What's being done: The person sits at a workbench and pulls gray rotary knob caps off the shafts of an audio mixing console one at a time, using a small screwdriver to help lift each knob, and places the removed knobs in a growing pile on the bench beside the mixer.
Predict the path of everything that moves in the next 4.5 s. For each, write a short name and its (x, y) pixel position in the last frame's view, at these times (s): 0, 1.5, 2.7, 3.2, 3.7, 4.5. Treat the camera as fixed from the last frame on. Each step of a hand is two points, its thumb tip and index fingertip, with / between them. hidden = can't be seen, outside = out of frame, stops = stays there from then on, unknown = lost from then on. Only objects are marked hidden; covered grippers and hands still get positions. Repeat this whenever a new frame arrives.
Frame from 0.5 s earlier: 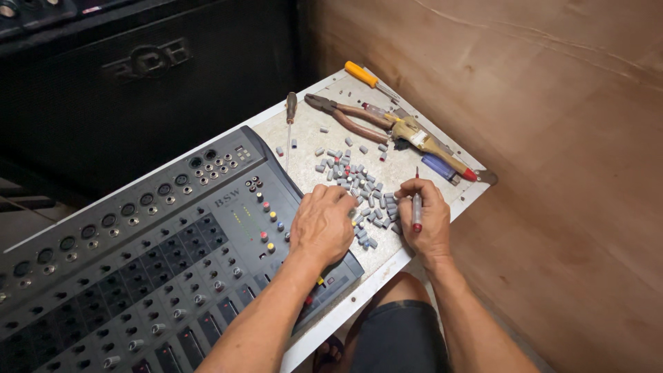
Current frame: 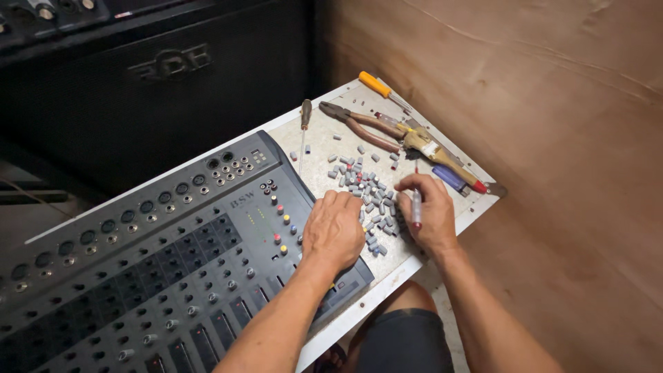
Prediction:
small clear-handled screwdriver with red cap: (416, 202) (412, 203) (403, 224) (453, 250) (434, 249) (414, 235)
left hand: (353, 216)/(359, 209) (353, 218)/(356, 214) (340, 202)/(347, 188) (373, 224)/(366, 215) (382, 240)/(369, 211) (383, 236)/(368, 214)
right hand: (401, 197)/(404, 187) (391, 202)/(399, 192) (393, 218)/(394, 209) (426, 235)/(434, 228) (416, 238)/(423, 229) (396, 233)/(406, 222)

